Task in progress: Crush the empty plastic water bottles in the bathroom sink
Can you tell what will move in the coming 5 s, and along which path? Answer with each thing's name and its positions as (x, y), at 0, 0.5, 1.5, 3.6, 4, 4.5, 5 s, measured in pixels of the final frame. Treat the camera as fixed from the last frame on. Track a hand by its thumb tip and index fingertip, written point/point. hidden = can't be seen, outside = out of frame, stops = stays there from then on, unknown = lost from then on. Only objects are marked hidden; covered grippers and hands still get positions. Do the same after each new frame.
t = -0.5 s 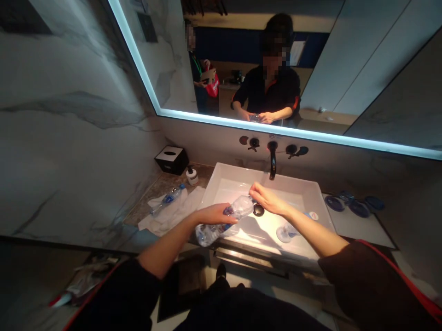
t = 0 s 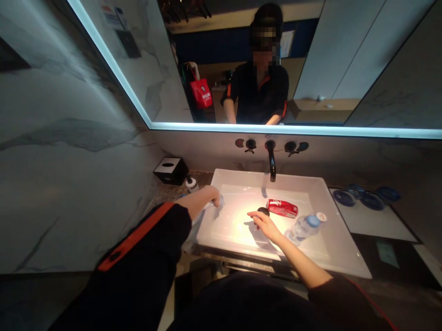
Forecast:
clear water bottle with blue cap and label: (217, 204) (240, 221) (239, 209) (228, 198) stops
clear water bottle with blue cap and label: (303, 229) (303, 229) (303, 229) (242, 210) (248, 208) (243, 210) (242, 216)
left hand: (218, 207)/(215, 202) (241, 225)/(236, 216) (240, 204)/(226, 206) (244, 217)/(231, 212) (250, 213)/(240, 215) (242, 211)/(233, 213) (240, 212)/(231, 215)
right hand: (253, 219)/(248, 216) (238, 231)/(240, 215) (255, 217)/(249, 201) (259, 217)/(255, 223) (253, 206)/(251, 201) (256, 208)/(253, 196) (254, 198)/(258, 207)

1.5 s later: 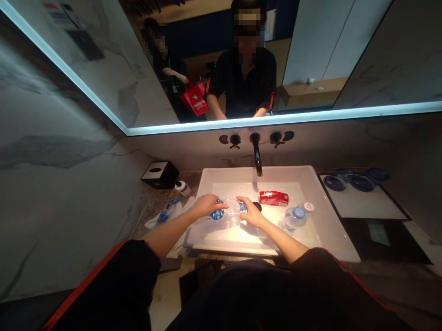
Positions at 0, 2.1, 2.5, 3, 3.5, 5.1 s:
clear water bottle with blue cap and label: (227, 209) (214, 199) stops
clear water bottle with blue cap and label: (292, 219) (230, 209) (237, 206) (232, 209) (232, 214) (219, 198)
left hand: (227, 204)/(214, 206) (231, 216)/(218, 213) (236, 212)/(228, 214) (230, 210)/(222, 213) (228, 211)/(221, 215) unknown
right hand: (243, 215)/(237, 199) (246, 216)/(243, 220) (238, 206)/(238, 199) (242, 206)/(239, 194) (241, 196)/(247, 204) (336, 198)/(328, 196)

